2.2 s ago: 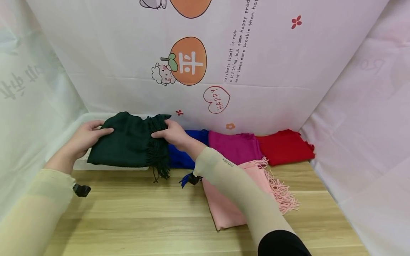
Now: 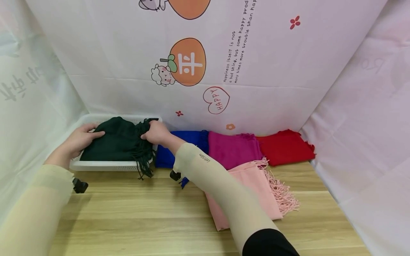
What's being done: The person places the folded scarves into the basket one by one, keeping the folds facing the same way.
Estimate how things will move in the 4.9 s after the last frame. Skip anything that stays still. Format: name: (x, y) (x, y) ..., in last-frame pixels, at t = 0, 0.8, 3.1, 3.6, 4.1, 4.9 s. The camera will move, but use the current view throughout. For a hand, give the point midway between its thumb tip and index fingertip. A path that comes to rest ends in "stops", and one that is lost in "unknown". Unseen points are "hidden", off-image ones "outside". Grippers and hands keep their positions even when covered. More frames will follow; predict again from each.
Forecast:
right hand: (148, 129) (143, 130) (136, 141) (135, 141) (134, 140) (143, 136)

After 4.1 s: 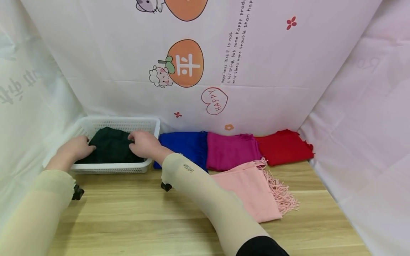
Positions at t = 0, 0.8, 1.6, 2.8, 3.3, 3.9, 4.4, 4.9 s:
right hand: (133, 142) (142, 138) (159, 139) (186, 143) (197, 145) (210, 149) (219, 151) (228, 152)

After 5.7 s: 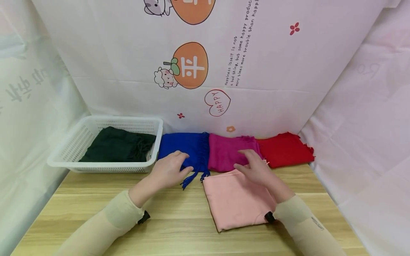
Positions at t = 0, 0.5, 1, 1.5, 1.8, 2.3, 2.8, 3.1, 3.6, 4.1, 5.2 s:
left hand: (195, 163) (202, 169) (206, 175) (208, 185) (210, 186) (211, 192) (213, 193) (215, 194) (220, 194) (220, 194) (220, 190)
right hand: (240, 158) (247, 162) (250, 167) (255, 169) (257, 172) (260, 179) (260, 183) (260, 183) (260, 183) (260, 186) (256, 189)

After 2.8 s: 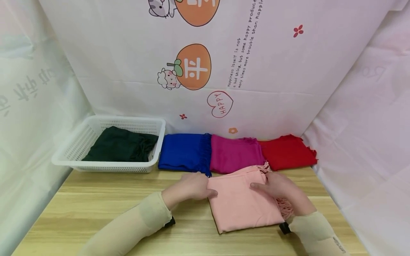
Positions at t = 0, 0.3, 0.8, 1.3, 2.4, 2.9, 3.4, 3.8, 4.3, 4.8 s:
light pink folded scarf: (245, 198) (245, 198) (245, 199) (245, 199) (242, 200) (236, 199) (231, 198) (229, 197) (227, 197) (225, 196)
left hand: (214, 194) (216, 196) (221, 195) (222, 195) (221, 191) (213, 187) (210, 183) (209, 181) (208, 181) (206, 179)
right hand: (262, 185) (262, 186) (262, 185) (262, 188) (258, 191) (253, 190) (250, 189) (248, 188) (245, 187) (243, 185)

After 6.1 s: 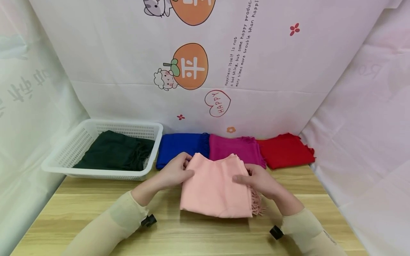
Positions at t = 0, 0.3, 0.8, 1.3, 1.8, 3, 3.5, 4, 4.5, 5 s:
light pink folded scarf: (216, 188) (213, 184) (207, 178) (199, 173) (192, 168) (171, 160) (164, 158) (157, 155) (151, 153) (145, 152)
left hand: (198, 166) (195, 161) (189, 155) (181, 150) (172, 145) (155, 136) (147, 135) (141, 132) (136, 130) (130, 129)
right hand: (238, 177) (235, 173) (230, 166) (224, 161) (215, 156) (195, 150) (188, 147) (182, 145) (176, 143) (170, 141)

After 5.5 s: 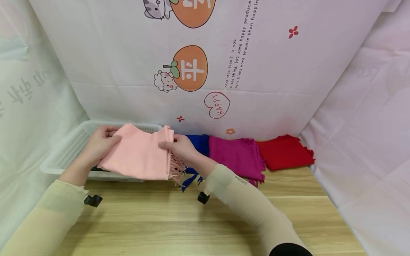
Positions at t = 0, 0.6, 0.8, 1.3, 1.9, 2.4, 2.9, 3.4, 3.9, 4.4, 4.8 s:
light pink folded scarf: (138, 154) (131, 153) (129, 153) (126, 153) (124, 152) (118, 151) (114, 150) (110, 150) (107, 149) stops
left hand: (124, 131) (119, 131) (117, 132) (114, 132) (110, 133) (104, 131) (100, 131) (96, 131) (92, 132) stops
right hand: (164, 143) (160, 143) (158, 143) (155, 143) (151, 142) (147, 141) (140, 143) (136, 143) (134, 146) stops

